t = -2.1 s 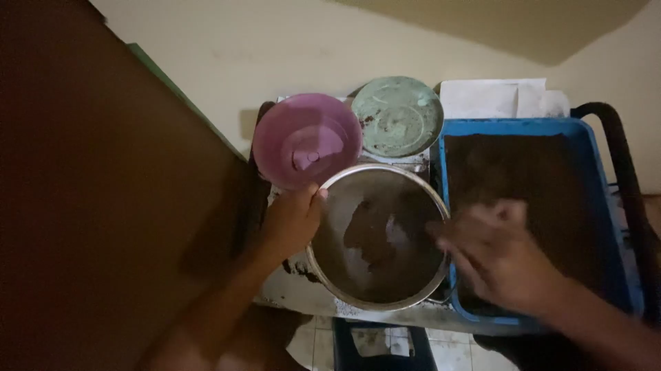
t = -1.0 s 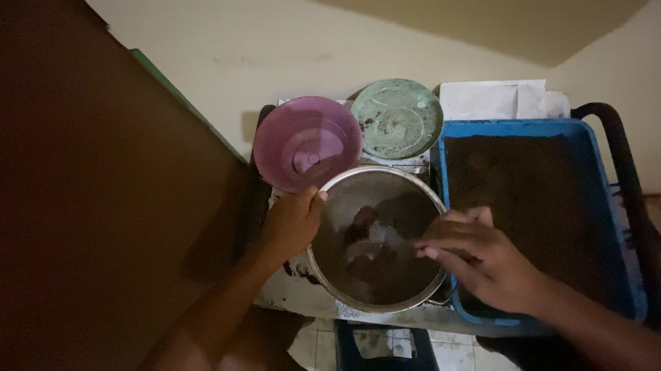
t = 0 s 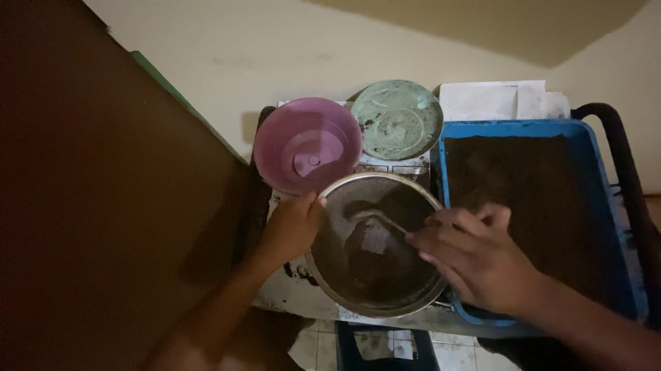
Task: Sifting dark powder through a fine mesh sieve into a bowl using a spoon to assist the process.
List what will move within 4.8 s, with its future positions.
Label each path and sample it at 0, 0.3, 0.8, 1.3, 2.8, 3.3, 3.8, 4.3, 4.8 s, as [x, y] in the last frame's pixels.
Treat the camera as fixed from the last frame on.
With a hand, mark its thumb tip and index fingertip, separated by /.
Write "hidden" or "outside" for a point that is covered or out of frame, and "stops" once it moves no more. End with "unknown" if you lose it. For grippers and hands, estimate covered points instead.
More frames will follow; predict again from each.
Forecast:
metal spoon: [398, 228] [400, 223] [416, 228] [428, 228] [415, 213] [414, 211] [412, 206] [415, 213] [427, 209]
right hand: [427, 253]/[411, 242] [431, 252]/[415, 238] [447, 248]/[429, 235] [466, 246]/[448, 236] [451, 250]/[435, 226] [449, 244]/[434, 223] [449, 237]/[432, 218] [454, 246]/[437, 228] [459, 241]/[443, 229]

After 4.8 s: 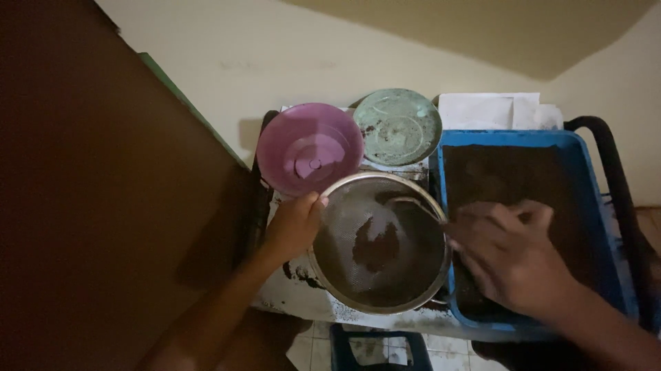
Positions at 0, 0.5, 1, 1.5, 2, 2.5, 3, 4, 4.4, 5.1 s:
metal spoon: [428, 211] [424, 215] [422, 215] [434, 211] [424, 235] [416, 221] [411, 212] [432, 221] [431, 223] [423, 213]
right hand: [458, 243]/[443, 230] [455, 248]/[441, 232] [454, 244]/[438, 228] [466, 233]/[448, 222] [452, 245]/[436, 237] [440, 243]/[425, 226] [444, 243]/[429, 225] [467, 246]/[454, 236] [462, 242]/[448, 224] [455, 236]/[442, 221]

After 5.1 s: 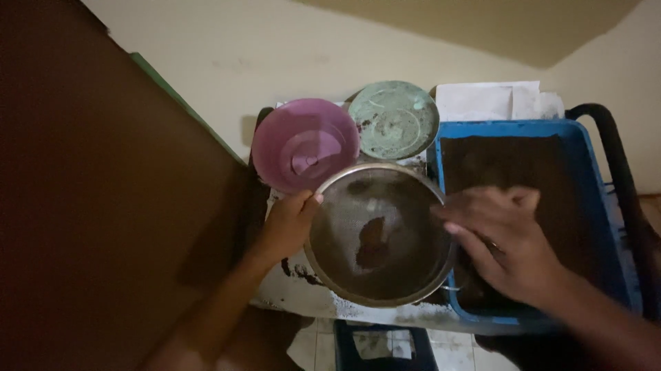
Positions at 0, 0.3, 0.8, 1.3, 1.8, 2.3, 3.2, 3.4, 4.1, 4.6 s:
metal spoon: [416, 207] [416, 199] [416, 209] [414, 208] [408, 205] [448, 194] [428, 202] [414, 232] [422, 209] [413, 220]
right hand: [449, 230]/[436, 214] [449, 231]/[434, 213] [447, 237]/[433, 219] [445, 232]/[429, 215] [440, 237]/[422, 218] [488, 238]/[478, 220] [465, 240]/[449, 223] [455, 256]/[434, 236] [460, 236]/[440, 218] [449, 247]/[430, 238]

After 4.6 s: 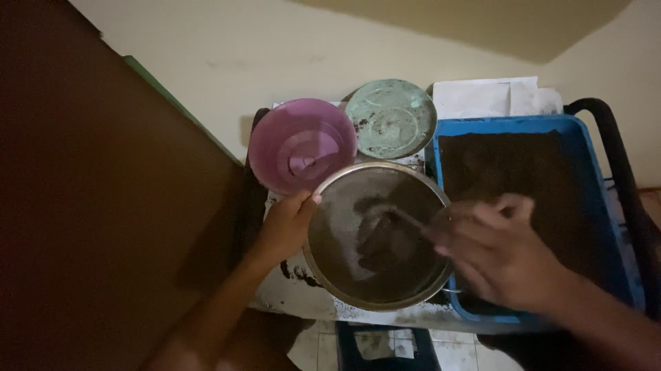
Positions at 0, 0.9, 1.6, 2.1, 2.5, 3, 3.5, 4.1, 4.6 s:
metal spoon: [411, 221] [410, 241] [402, 231] [442, 211] [411, 231] [410, 243] [408, 254] [417, 217] [435, 218]
right hand: [448, 247]/[429, 239] [448, 261]/[426, 246] [449, 270]/[430, 257] [473, 240]/[462, 235] [449, 261]/[426, 244] [439, 260]/[423, 247] [443, 275]/[423, 258] [454, 252]/[434, 237] [463, 253]/[452, 242]

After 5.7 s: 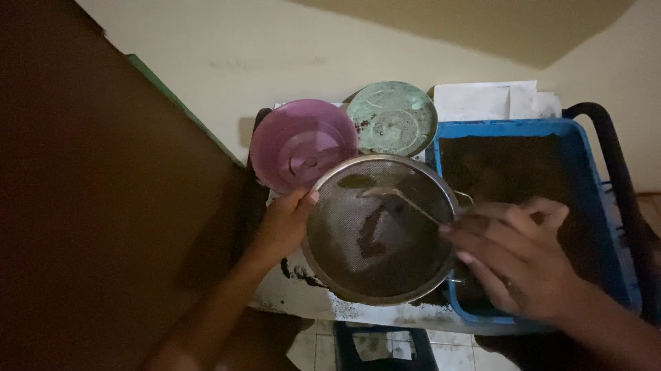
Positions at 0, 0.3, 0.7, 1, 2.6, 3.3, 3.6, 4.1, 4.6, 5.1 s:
metal spoon: [423, 212] [419, 224] [459, 190] [509, 157] [435, 212] [436, 216] [403, 241] [414, 205] [412, 208] [405, 219]
left hand: [314, 193]/[321, 208] [315, 195]/[319, 212] [319, 197]/[310, 217] [321, 199]/[319, 210] [321, 215]/[323, 214] [335, 182]/[327, 155] [322, 203]/[322, 193] [311, 197]/[311, 194] stops
right hand: [467, 250]/[448, 234] [465, 259]/[442, 244] [506, 213]/[491, 200] [563, 171]/[548, 156] [481, 222]/[457, 208] [471, 242]/[451, 229] [434, 266]/[418, 253] [444, 247]/[432, 232] [440, 251]/[428, 229] [436, 263]/[421, 241]

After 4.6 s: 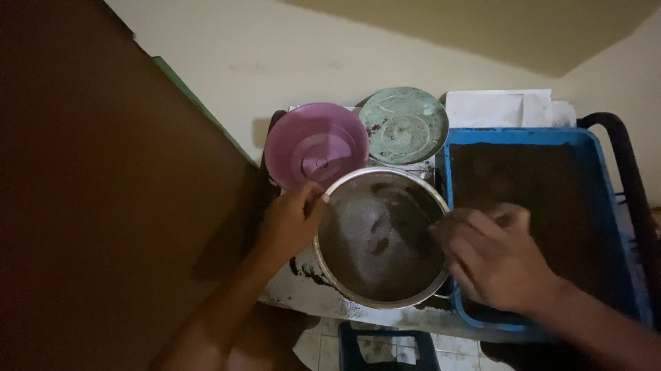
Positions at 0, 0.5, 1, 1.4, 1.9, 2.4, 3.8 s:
metal spoon: [420, 212] [414, 223] [410, 264] [419, 249] [431, 226] [612, 141] [559, 185]
right hand: [447, 256]/[435, 234] [442, 267]/[428, 245] [438, 289]/[421, 273] [451, 278]/[432, 259] [461, 258]/[444, 240] [642, 162]/[625, 147] [605, 223]/[588, 199]

